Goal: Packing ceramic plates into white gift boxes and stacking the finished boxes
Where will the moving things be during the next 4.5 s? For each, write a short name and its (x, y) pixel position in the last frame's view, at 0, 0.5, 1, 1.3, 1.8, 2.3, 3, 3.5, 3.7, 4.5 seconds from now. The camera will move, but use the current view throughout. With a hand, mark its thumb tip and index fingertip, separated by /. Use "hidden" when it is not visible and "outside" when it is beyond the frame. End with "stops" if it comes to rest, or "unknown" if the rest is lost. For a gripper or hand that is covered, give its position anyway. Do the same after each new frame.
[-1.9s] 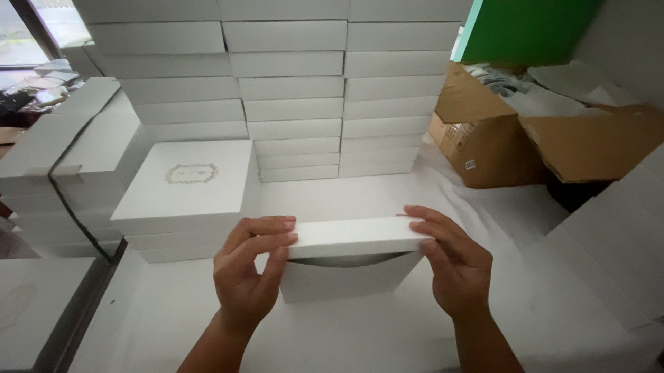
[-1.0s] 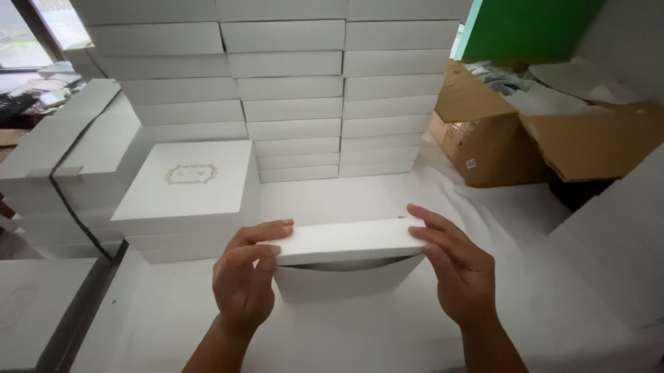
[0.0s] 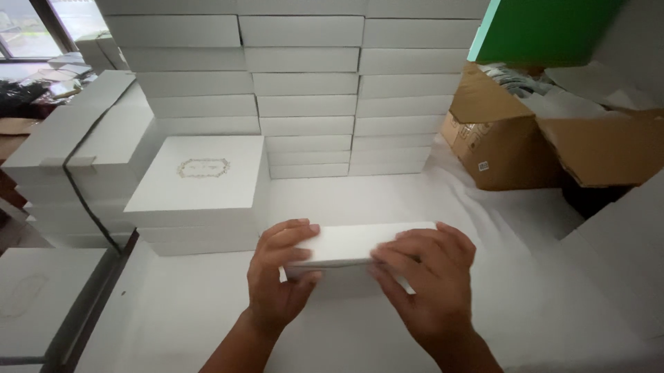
white gift box with gold emblem: (355, 259) (358, 253) (362, 254) (358, 252) (370, 317) (356, 326) (439, 268) outside outside outside
left hand: (316, 273)/(310, 256) (309, 261)/(309, 256) (305, 251)/(308, 253) (306, 244)/(313, 245) (294, 322)/(293, 343) (271, 341)/(295, 354) outside/(418, 290) outside outside outside
right hand: (373, 263)/(374, 255) (331, 252)/(319, 260) (438, 245)/(435, 242) (441, 244)/(435, 231) (485, 271)/(421, 267) (426, 372)/(424, 307) (545, 321)/(520, 301) outside outside outside

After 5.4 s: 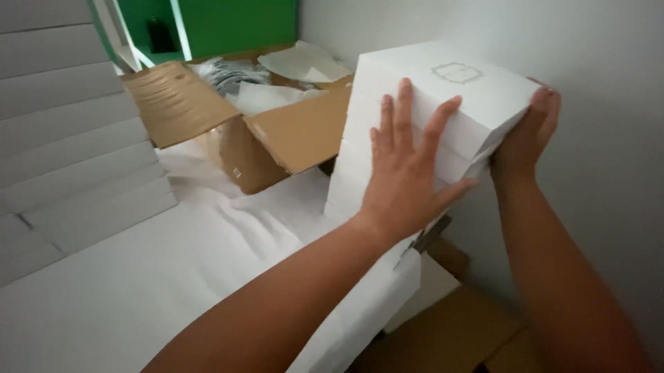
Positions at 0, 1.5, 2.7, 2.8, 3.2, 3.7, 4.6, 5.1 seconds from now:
white gift box with gold emblem: (448, 91) (358, 86) stops
left hand: (474, 184)/(456, 103) (120, 349)/(110, 318) (137, 360)/(118, 317) (135, 353)/(116, 318) (134, 355)/(116, 318) (135, 356)/(118, 318) (133, 357)/(118, 318) (128, 354)/(111, 317)
right hand: (544, 92)/(525, 94) (233, 105)/(243, 109) (235, 93)/(228, 79) (236, 93)/(234, 84) (240, 94)/(236, 78) (237, 98)/(233, 79) (244, 94)/(238, 84) (237, 96)/(238, 84)

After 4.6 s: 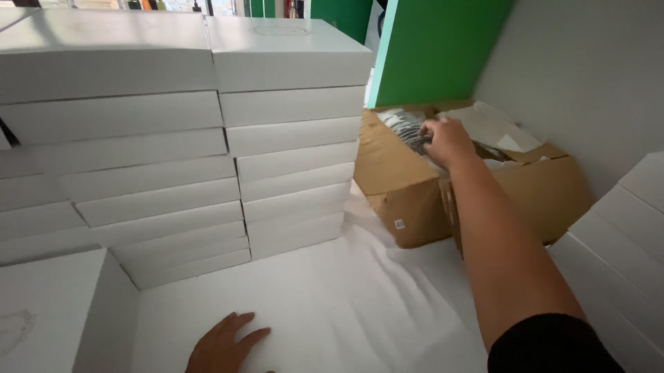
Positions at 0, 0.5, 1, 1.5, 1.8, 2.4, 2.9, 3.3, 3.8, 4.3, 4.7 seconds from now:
blue floral ceramic plate: hidden hidden hidden hidden hidden hidden hidden hidden (431, 133) (477, 86) (461, 86)
left hand: outside/(267, 328) (274, 371)/(267, 327) (275, 372)/(267, 328) outside/(268, 328) (277, 371)/(268, 328) (261, 366)/(267, 325) (271, 372)/(267, 325) (278, 369)/(268, 327) (276, 368)/(269, 330) (273, 362)/(270, 327) (260, 350)/(257, 308)
right hand: (427, 145)/(422, 135) (421, 146)/(423, 134) (414, 151)/(427, 132) (429, 151)/(431, 143) (416, 153)/(416, 146) (425, 150)/(425, 153) (442, 155)/(445, 153) (448, 158)/(448, 157) (452, 144)/(450, 148) (516, 86)/(516, 74) (515, 106)/(538, 110)

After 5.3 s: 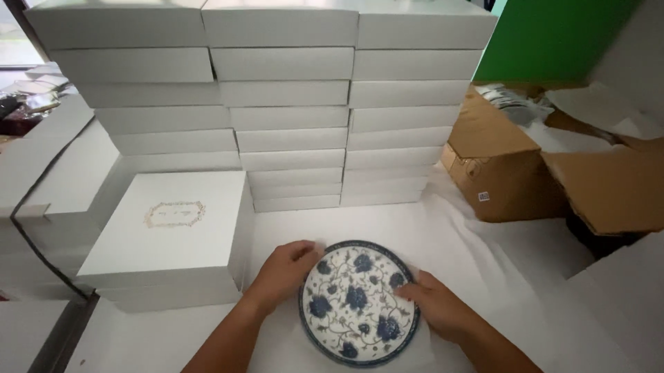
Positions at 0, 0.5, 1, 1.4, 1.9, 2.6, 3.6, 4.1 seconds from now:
blue floral ceramic plate: (359, 304) (349, 316) (344, 325) (346, 323) (345, 312) (379, 287) (437, 244) (437, 249)
thin translucent white foam sheet: hidden hidden hidden hidden hidden (336, 340) (344, 325) (353, 304)
left hand: (323, 245)/(325, 257) (307, 268)/(298, 284) (307, 289)/(286, 291) (295, 296)/(278, 306) (314, 268)/(296, 285) (323, 278)/(343, 263) (301, 272)/(299, 270) (311, 252)/(316, 259)
right hand: (393, 286)/(383, 271) (387, 288)/(377, 279) (382, 289)/(395, 282) (382, 294)/(392, 289) (387, 287)/(396, 287) (420, 254)/(403, 263) (474, 252)/(474, 244) (398, 273)/(406, 245)

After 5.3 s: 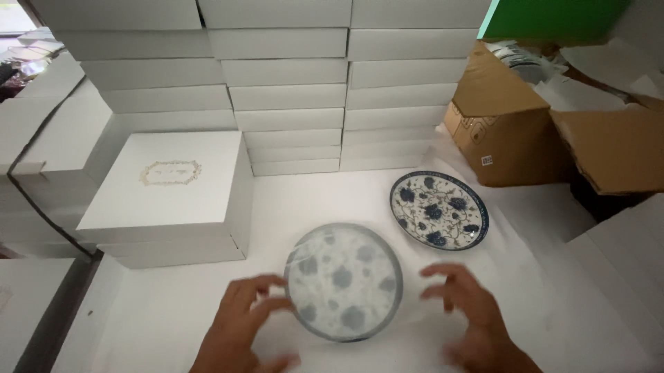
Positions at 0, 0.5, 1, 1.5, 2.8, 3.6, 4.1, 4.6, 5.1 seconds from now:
blue floral ceramic plate: (439, 210) (439, 210) (439, 210) (440, 209) (434, 208) (390, 240) (353, 272) (342, 283) (357, 307)
left hand: (303, 351)/(295, 305) (351, 314)/(310, 239) (350, 342)/(302, 238) (293, 257)/(279, 222) (297, 259)/(303, 245) (286, 261)/(291, 248) (287, 264)/(293, 247) (285, 265)/(293, 249) (279, 262)/(285, 236)
right hand: (429, 339)/(418, 298) (342, 292)/(360, 232) (353, 307)/(378, 229) (479, 212)/(493, 208) (492, 214)/(480, 208) (448, 236)/(435, 227) (409, 257)/(394, 249) (399, 264)/(389, 251) (390, 254)/(398, 238)

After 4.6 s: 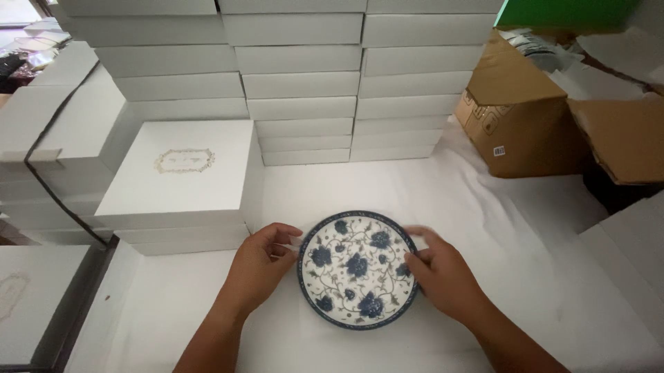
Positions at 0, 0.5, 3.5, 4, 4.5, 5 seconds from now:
blue floral ceramic plate: (358, 269) (450, 249) stops
white gift box with gold emblem: hidden hidden outside (331, 319) (335, 326) (333, 340)
left hand: (295, 254)/(302, 239) (289, 251)/(294, 226) outside (275, 315)/(257, 298) (295, 357)/(261, 322) (305, 365)/(271, 315)
right hand: (408, 254)/(398, 242) (399, 245)/(406, 229) (468, 255)/(450, 222) (410, 367)/(405, 252) (399, 323)/(394, 266) (337, 361)/(329, 317)

